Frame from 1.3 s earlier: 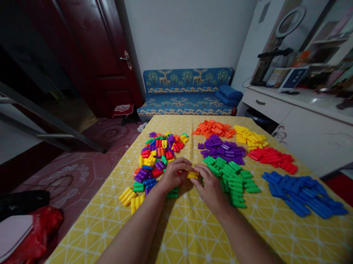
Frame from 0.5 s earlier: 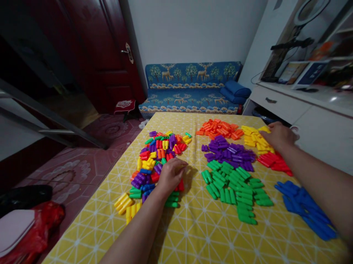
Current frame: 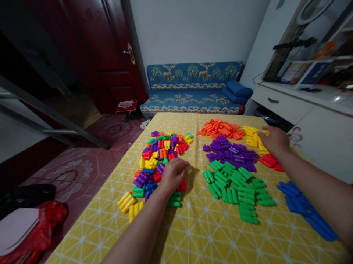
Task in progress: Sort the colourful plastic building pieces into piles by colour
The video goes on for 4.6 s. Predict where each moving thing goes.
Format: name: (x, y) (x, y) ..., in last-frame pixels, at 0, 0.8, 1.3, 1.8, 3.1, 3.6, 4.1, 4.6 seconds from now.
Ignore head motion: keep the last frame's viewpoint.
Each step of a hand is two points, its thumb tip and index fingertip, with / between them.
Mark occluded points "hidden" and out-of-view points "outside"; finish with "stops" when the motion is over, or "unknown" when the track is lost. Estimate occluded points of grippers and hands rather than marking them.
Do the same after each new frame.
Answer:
red plastic piece: (184, 147) (184, 147) (185, 148) (186, 149) (194, 170) (195, 169) (196, 171) (295, 168)
red plastic piece: (179, 150) (179, 150) hidden hidden (182, 163) (185, 166) (187, 169) (184, 166)
left hand: (184, 168)/(190, 166) (180, 156)/(183, 154) (184, 152)/(189, 146) (186, 151)/(185, 146) (164, 147)/(183, 150) (181, 158)/(187, 154) (185, 161)/(186, 155) (185, 161)/(186, 156)
right hand: (257, 132)/(259, 132) (189, 175)/(189, 168) (188, 175)/(189, 167) (188, 175)/(189, 168) (195, 171)/(195, 169) (194, 171)/(196, 167) (197, 171)/(198, 167) (290, 167)/(288, 165)

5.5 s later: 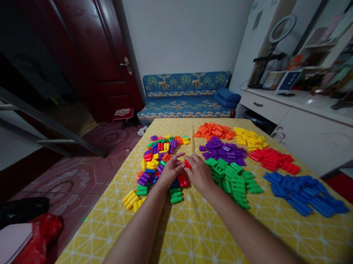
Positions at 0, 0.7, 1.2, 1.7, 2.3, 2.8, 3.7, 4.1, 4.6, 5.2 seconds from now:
red plastic piece: (187, 164) (270, 152) hidden hidden hidden hidden hidden hidden hidden hidden
red plastic piece: (183, 180) (183, 180) (183, 180) (187, 176) (194, 168) (193, 168) (194, 168) (195, 167) (266, 142) hidden
left hand: (187, 165)/(185, 154) (188, 164)/(188, 158) (179, 156)/(183, 155) (185, 161)/(186, 157) (194, 173)/(194, 166) (191, 168)/(190, 170) (188, 163)/(187, 170) stops
right hand: (187, 168)/(182, 158) (265, 151)/(267, 149) (190, 182)/(184, 172) (184, 181)/(188, 170) (195, 175)/(195, 163) (195, 173)/(194, 161) (192, 172)/(195, 163) (193, 171)/(195, 162) (261, 144)/(262, 137) (237, 153)/(236, 148)

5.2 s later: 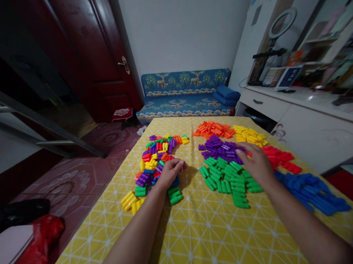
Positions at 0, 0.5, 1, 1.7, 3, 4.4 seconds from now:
purple plastic piece: (173, 143) (173, 143) (176, 147) (181, 154) (230, 146) hidden
orange plastic piece: hidden hidden hidden (180, 146) (180, 146) (185, 158)
left hand: (185, 161)/(186, 168) (188, 160)/(190, 163) (177, 147)/(176, 139) (185, 154)/(184, 149) (179, 157)/(179, 166) (177, 156)/(179, 154)
right hand: (237, 152)/(235, 146) (183, 169)/(182, 162) (182, 172)/(180, 164) (187, 167)/(192, 156) (229, 143)/(229, 141) (186, 158)/(187, 153)

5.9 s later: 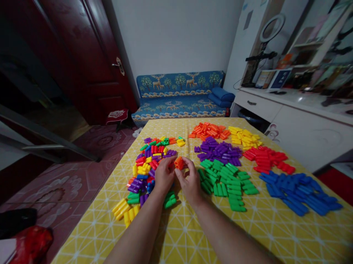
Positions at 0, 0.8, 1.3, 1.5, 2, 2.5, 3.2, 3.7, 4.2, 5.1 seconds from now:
orange plastic piece: (179, 163) (193, 137) (193, 135) (193, 135) hidden hidden hidden hidden hidden hidden
yellow plastic piece: (181, 142) (181, 142) (181, 142) (181, 142) (183, 141) (184, 141) (183, 164) (241, 129) (244, 131) hidden
left hand: (175, 166)/(178, 158) (181, 169)/(185, 165) (179, 169)/(184, 166) (176, 162)/(180, 157) (184, 142)/(184, 138) (186, 140)/(184, 144) (176, 151)/(179, 162) (181, 154)/(182, 163) stops
right hand: (178, 168)/(182, 158) (193, 140)/(194, 134) (179, 164)/(180, 157) (182, 166)/(182, 158) (182, 165)/(182, 158) (184, 162)/(191, 152) (181, 166)/(182, 157) (235, 130)/(241, 123) (242, 132)/(243, 127) (224, 131)/(226, 128)

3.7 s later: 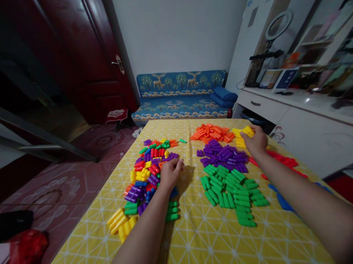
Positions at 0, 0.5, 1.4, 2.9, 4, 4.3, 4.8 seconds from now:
purple plastic piece: (173, 156) (173, 156) (173, 156) (177, 158) (191, 165) (238, 153) hidden
left hand: (183, 159)/(184, 169) (183, 160)/(184, 168) (182, 159)/(184, 169) (178, 163)/(178, 155) (178, 157)/(178, 168) (178, 157)/(178, 167) (177, 156)/(180, 163)
right hand: (241, 133)/(247, 126) (247, 135)/(248, 129) (229, 134)/(231, 131) (183, 176)/(184, 168) (190, 169)/(194, 160) (232, 153)/(240, 147) (223, 155)/(227, 147)

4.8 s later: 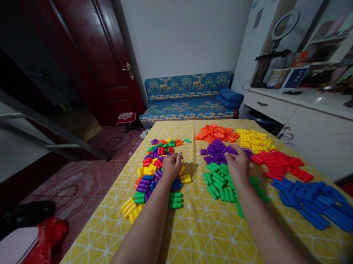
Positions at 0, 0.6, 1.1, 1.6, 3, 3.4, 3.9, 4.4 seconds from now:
left hand: (182, 153)/(184, 160) (163, 164)/(169, 155) (172, 167)/(175, 157) (173, 168)/(179, 159) (185, 161)/(185, 163) (187, 159)/(186, 159) (185, 160)/(182, 162) (177, 152)/(176, 158)
right hand: (225, 153)/(229, 146) (187, 181)/(182, 164) (185, 181)/(182, 163) (185, 182)/(179, 166) (179, 176)/(186, 157) (180, 175)/(188, 157) (183, 171)/(186, 167) (187, 168)/(188, 165)

